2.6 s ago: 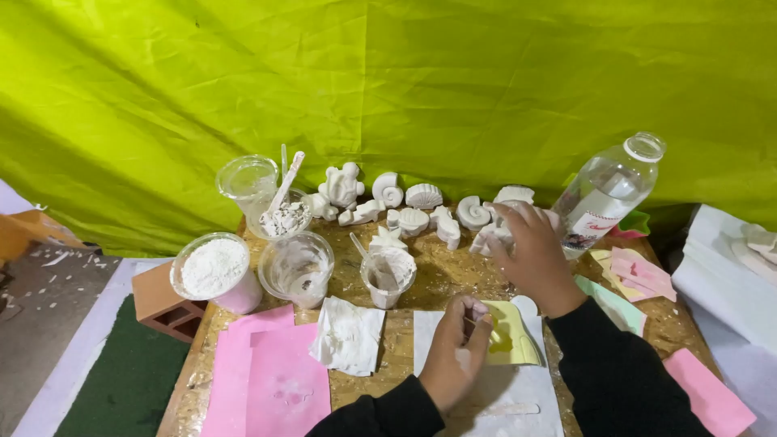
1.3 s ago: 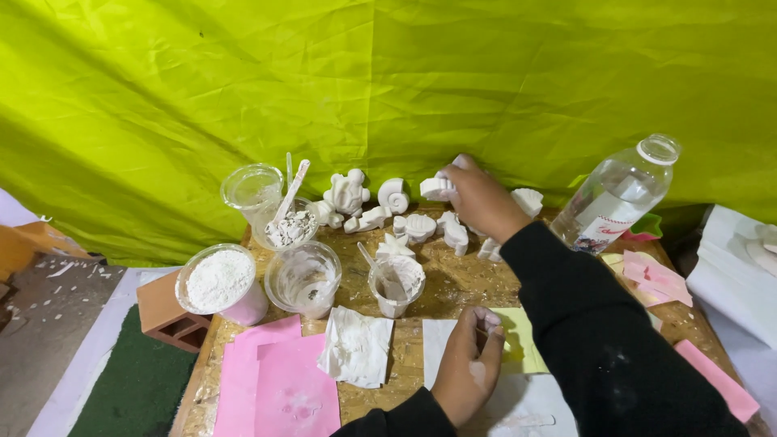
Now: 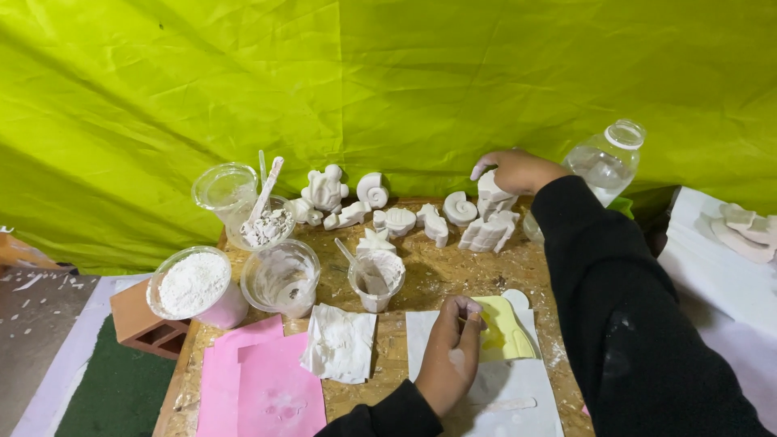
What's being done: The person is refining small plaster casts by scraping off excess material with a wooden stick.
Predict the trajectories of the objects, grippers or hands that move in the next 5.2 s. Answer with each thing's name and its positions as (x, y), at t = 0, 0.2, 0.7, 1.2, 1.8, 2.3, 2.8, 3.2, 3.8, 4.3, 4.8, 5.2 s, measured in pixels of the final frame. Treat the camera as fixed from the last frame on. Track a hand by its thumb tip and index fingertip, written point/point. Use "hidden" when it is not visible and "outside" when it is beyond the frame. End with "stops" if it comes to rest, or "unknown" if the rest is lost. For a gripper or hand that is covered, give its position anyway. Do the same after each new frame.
spiral shell plaster cast: (373, 189) (373, 189) (373, 189) (371, 190) (421, 167) (458, 203) (461, 207) (457, 207) (452, 211) (451, 208) hidden hidden
right hand: (515, 176)/(473, 181) (510, 181)/(473, 179) (486, 180)/(460, 167) (379, 191)/(370, 164) (427, 163)/(421, 152) (458, 191)/(449, 187) (456, 194)/(447, 199) (448, 202)/(443, 196) (455, 237)/(440, 205) (467, 216)/(439, 197) (449, 262)/(401, 190) (446, 252)/(395, 199)

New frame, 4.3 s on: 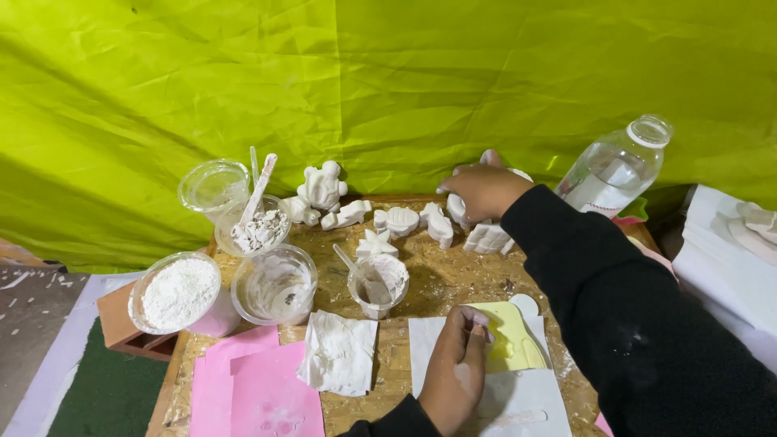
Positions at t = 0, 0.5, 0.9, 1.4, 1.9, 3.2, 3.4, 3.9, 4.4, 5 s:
seahorse plaster cast stack: (437, 223) (438, 227) (439, 232) (436, 211) (436, 210) hidden hidden hidden hidden (440, 202)
fish plaster cast stack: (398, 220) (398, 220) (398, 220) (398, 220) (398, 220) (394, 218) (398, 219) (399, 212) (403, 204) (413, 202)
right hand: (472, 215)/(442, 194) (453, 264)/(401, 188) (450, 253)/(395, 196) (442, 237)/(405, 180) (439, 242)/(402, 180) (403, 232)/(381, 196) (401, 236)/(388, 198) (396, 226)/(376, 185) (399, 225)/(397, 199) (404, 260)/(361, 214)

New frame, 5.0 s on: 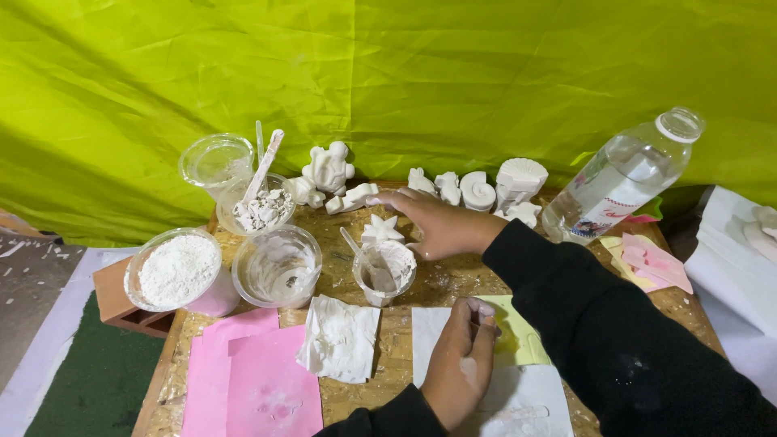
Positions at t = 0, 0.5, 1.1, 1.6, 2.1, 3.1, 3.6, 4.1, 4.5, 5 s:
starfish plaster cast stack: (381, 229) (382, 231) (391, 206) stops
dolphin plaster cast stack: (521, 214) (521, 214) (521, 214) (521, 214) (521, 214) (521, 214) (521, 214) (521, 214) (490, 240) (519, 222)
right hand: (410, 249)/(368, 199) (404, 236)/(357, 221) (409, 211)/(374, 188) (418, 209)/(380, 161) (547, 231)/(558, 200) (607, 176)/(696, 125) (605, 176)/(745, 142) (491, 268)/(465, 209) (497, 238)/(466, 238) (514, 249)/(499, 259)

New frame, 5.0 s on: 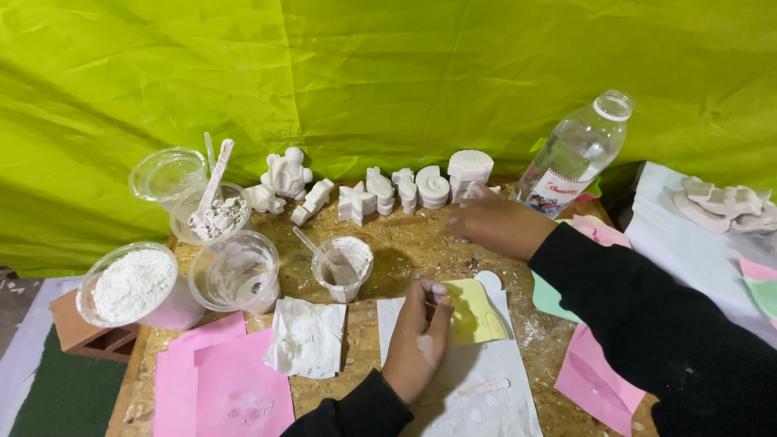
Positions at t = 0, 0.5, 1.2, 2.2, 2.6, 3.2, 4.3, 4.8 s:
dolphin plaster cast stack: (471, 206) (496, 193) (506, 205) stops
yellow silicone mold: (472, 312) (472, 312) (472, 312) (472, 312) (472, 312) (472, 312) (484, 307) (503, 258)
green spiral silicone mold: (766, 297) (766, 297) (766, 297) (766, 297) (766, 297) (761, 295) outside (691, 287)
pink paper sheet: (759, 269) (759, 269) (759, 269) (759, 269) (759, 269) outside outside (674, 325)
left hand: (446, 297)/(447, 302) (447, 297)/(449, 300) (442, 295)/(445, 296) (452, 297)/(455, 300) (433, 279)/(445, 298) (438, 282)/(442, 308) (455, 293)/(450, 303) (480, 247)/(456, 248)
right hand: (472, 234)/(459, 244) (500, 226)/(485, 237) (535, 253)/(499, 239) (538, 366)/(535, 363) (765, 332)/outside (763, 317)/(763, 312) outside (700, 340)/(708, 316)

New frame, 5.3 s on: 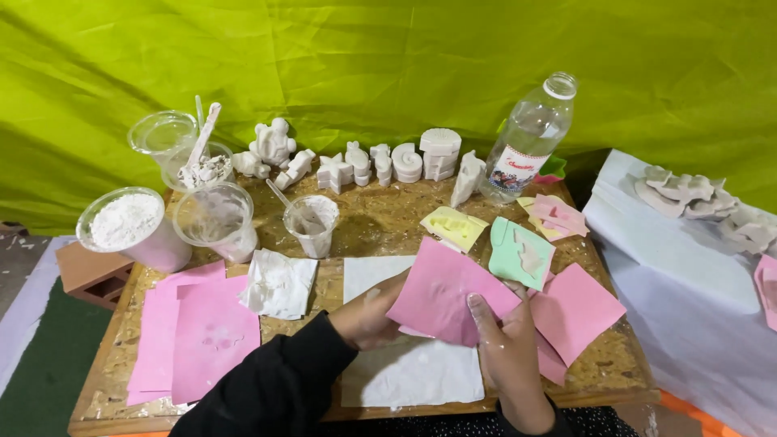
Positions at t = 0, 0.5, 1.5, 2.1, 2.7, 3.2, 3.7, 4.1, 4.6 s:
green spiral silicone mold: (509, 262) (404, 274) (399, 277) (425, 273) (428, 278) (418, 275) (414, 273) (442, 255) (423, 266)
pink paper sheet: (449, 293) (510, 272) (224, 322) stops
spiral shell plaster cast: hidden (411, 277) (407, 279) (432, 275) (436, 281) (432, 275) (425, 270) (424, 261) (421, 286)
left hand: (416, 276)/(451, 294) (389, 249)/(423, 256) (381, 249)/(411, 245) (398, 259)/(405, 266) (396, 262)/(392, 276) (392, 257)/(395, 261) (400, 262)/(394, 250) (379, 243)/(422, 246) (416, 276)/(432, 260)
right hand: (473, 295)/(494, 275) (542, 317)/(558, 298) (454, 289)/(459, 278) (470, 280)/(467, 286) (476, 287)/(476, 284) (468, 287)/(458, 273) (462, 277)/(452, 264) (476, 285)/(476, 284) (461, 294)/(466, 282)

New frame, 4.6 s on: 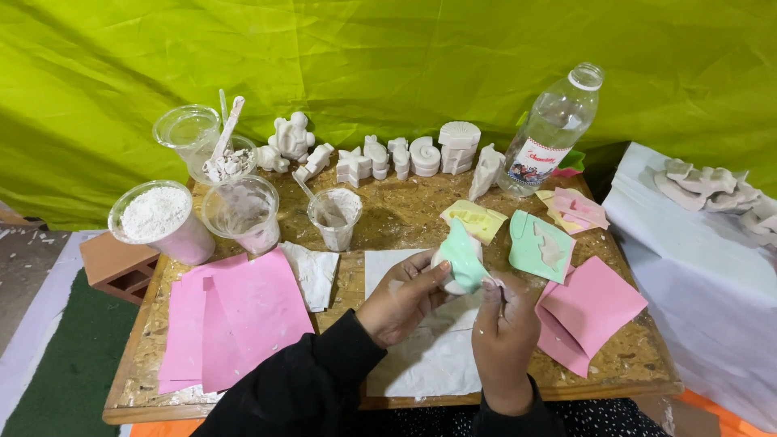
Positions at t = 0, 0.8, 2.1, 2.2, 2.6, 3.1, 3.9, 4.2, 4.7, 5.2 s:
green spiral silicone mold: (463, 257) (508, 280) (613, 280) (602, 282) (573, 281) (529, 296) (566, 300) (577, 302) stops
spiral shell plaster cast: (452, 279) (470, 313) (403, 278) (404, 277) (396, 271) (414, 287) (405, 276) (401, 274) (408, 250) (421, 271)
flat wooden stick: (442, 328) (442, 328) (442, 328) (442, 328) (442, 328) (442, 328) (442, 328) (442, 328) (443, 328) (438, 296)
left hand: (449, 269)/(463, 254) (465, 299)/(478, 295) (377, 222)/(434, 234) (374, 222)/(433, 232) (362, 219)/(422, 224) (391, 224)/(455, 250) (354, 225)/(430, 227) (348, 222)/(430, 222) (362, 197)/(435, 204) (387, 211)/(457, 230)
right hand: (492, 288)/(497, 276) (557, 279)/(558, 276) (689, 276)/(628, 246) (658, 268)/(610, 242) (587, 284)/(618, 262) (534, 288)/(565, 260) (570, 284)/(629, 267) (494, 314)/(481, 296) (457, 328)/(464, 330) (458, 319)/(450, 298)

